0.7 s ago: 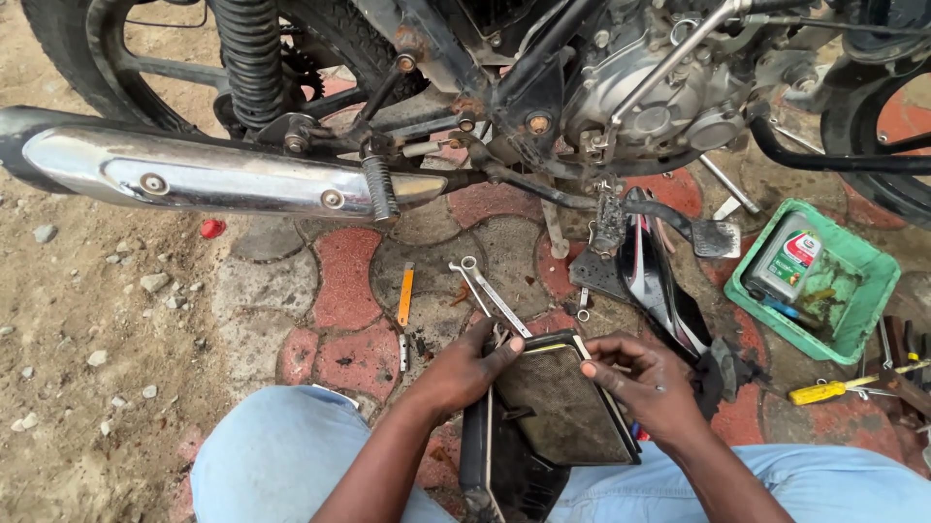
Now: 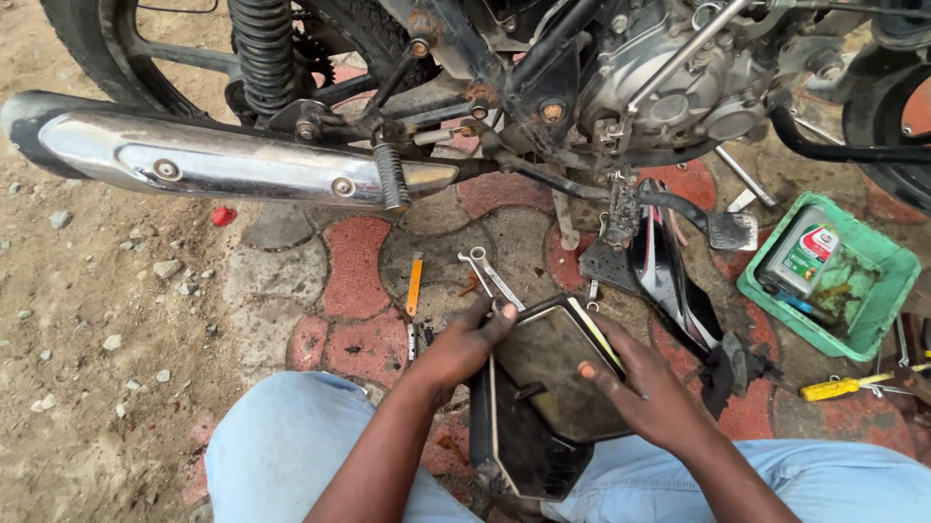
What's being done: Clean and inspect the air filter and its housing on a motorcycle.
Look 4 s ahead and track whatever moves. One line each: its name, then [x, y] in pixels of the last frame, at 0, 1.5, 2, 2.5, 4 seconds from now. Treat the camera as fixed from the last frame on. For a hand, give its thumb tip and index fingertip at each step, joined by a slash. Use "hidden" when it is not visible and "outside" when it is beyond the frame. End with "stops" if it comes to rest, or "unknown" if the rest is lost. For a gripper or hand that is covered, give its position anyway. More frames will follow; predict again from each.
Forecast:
black air filter cover with mesh filter: [544, 395] [545, 345] [542, 348] [540, 352] [571, 350]
left hand: [515, 311]/[491, 300] [472, 279]/[475, 287] [474, 282]/[469, 288] [477, 285]/[461, 294] [476, 307]/[481, 290]
right hand: [585, 368]/[592, 316] [625, 354]/[637, 297] [628, 344]/[628, 303] [636, 335]/[627, 308] [689, 333]/[639, 308]

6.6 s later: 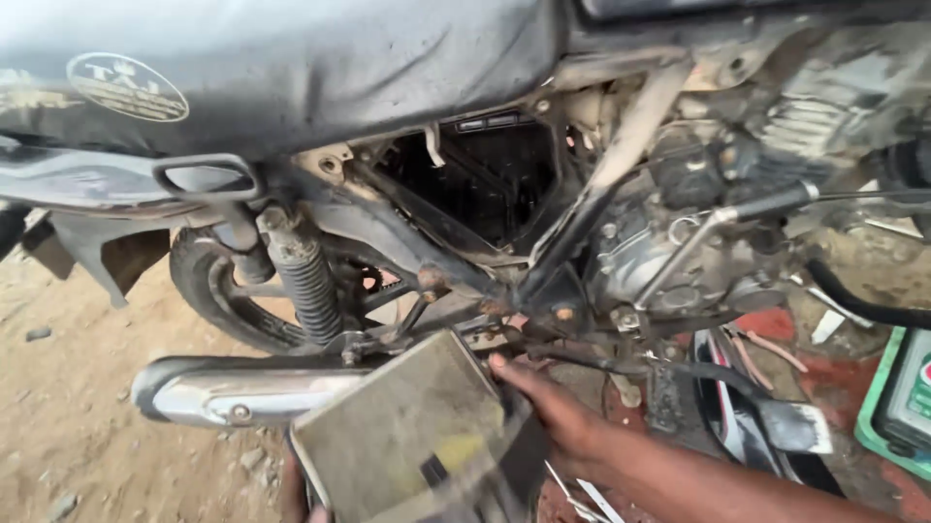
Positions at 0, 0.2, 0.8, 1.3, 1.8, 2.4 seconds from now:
black air filter cover with mesh filter: [417, 443] [402, 411] [455, 308] [429, 314] [420, 305] [423, 289]
left hand: [306, 496]/[302, 446] [294, 443]/[283, 379] [371, 299]/[371, 236] [351, 282]/[351, 232] [352, 261]/[350, 218] [344, 245]/[345, 213]
right hand: [502, 353]/[470, 386] [548, 388]/[493, 362] [538, 392]/[544, 321] [493, 385]/[504, 337] [521, 377]/[501, 338] [500, 372]/[503, 315]

